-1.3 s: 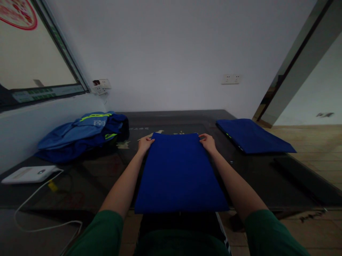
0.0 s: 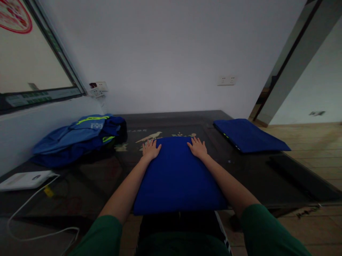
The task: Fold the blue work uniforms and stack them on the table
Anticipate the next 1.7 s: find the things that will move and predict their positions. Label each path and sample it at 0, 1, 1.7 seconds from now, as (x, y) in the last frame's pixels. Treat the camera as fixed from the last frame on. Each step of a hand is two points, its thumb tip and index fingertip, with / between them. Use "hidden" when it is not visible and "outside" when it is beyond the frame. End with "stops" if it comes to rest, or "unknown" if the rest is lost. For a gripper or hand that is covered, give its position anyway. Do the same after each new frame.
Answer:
left hand: (161, 144)/(156, 140) (178, 185)/(181, 173) (163, 202)/(166, 183)
right hand: (188, 143)/(192, 138) (185, 177)/(179, 168) (196, 198)/(194, 179)

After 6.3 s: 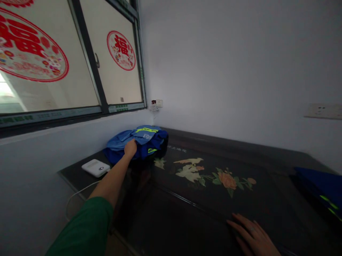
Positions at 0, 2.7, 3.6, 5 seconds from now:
light blue work shirt: (134, 137) (256, 240) outside outside
left hand: (135, 142)/(137, 141) (179, 179)/(185, 168) (190, 170)/(193, 168) (207, 161)/(205, 161)
right hand: (238, 240)/(225, 224) (294, 208)/(292, 191) outside outside/(330, 230)

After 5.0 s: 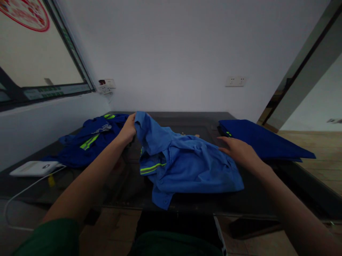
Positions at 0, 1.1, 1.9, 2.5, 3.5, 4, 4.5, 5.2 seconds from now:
light blue work shirt: (184, 162) (188, 161) (193, 174) (189, 175) (191, 178) (188, 177) (186, 182) (186, 182)
left hand: (149, 118)/(149, 120) (154, 135)/(155, 138) (174, 216)/(187, 194) (157, 154)/(161, 145) (162, 159)/(165, 155) (148, 141)/(147, 138) (156, 160)/(159, 161) (150, 172)/(157, 164)

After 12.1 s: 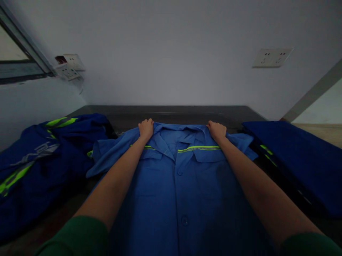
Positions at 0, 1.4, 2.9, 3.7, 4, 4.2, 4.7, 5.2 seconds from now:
light blue work shirt: (179, 188) (179, 199) (179, 199) (175, 191) (176, 192) (176, 195) (177, 197) (178, 198)
left hand: (153, 122)/(152, 123) (129, 191)/(140, 181) outside (162, 137)/(161, 140) (161, 134)/(161, 137) (160, 132)/(161, 133) (160, 135)/(161, 131) (157, 132)/(158, 131)
right hand: (207, 125)/(210, 126) (224, 159)/(218, 155) outside (191, 140)/(191, 138) (193, 135)/(190, 134) (193, 135)/(191, 132) (200, 135)/(195, 134) (191, 141)/(189, 135)

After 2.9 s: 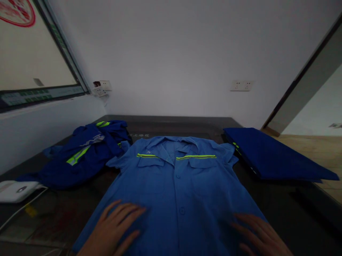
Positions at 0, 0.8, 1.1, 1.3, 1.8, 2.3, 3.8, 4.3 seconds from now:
light blue work shirt: (177, 196) (174, 183) (175, 183) (175, 186) stops
left hand: (135, 233)/(147, 212) (165, 136)/(165, 138) (165, 134)/(165, 136) (165, 133)/(165, 134) (164, 135)/(165, 132) (162, 133)/(163, 133) (181, 140)/(184, 140) (182, 136)/(182, 139)
right hand: (239, 245)/(227, 226) (185, 138)/(185, 137) (187, 135)/(185, 134) (187, 135)/(186, 133) (192, 136)/(188, 135) (185, 139)/(184, 135) (191, 138)/(188, 135) (186, 141)/(182, 136)

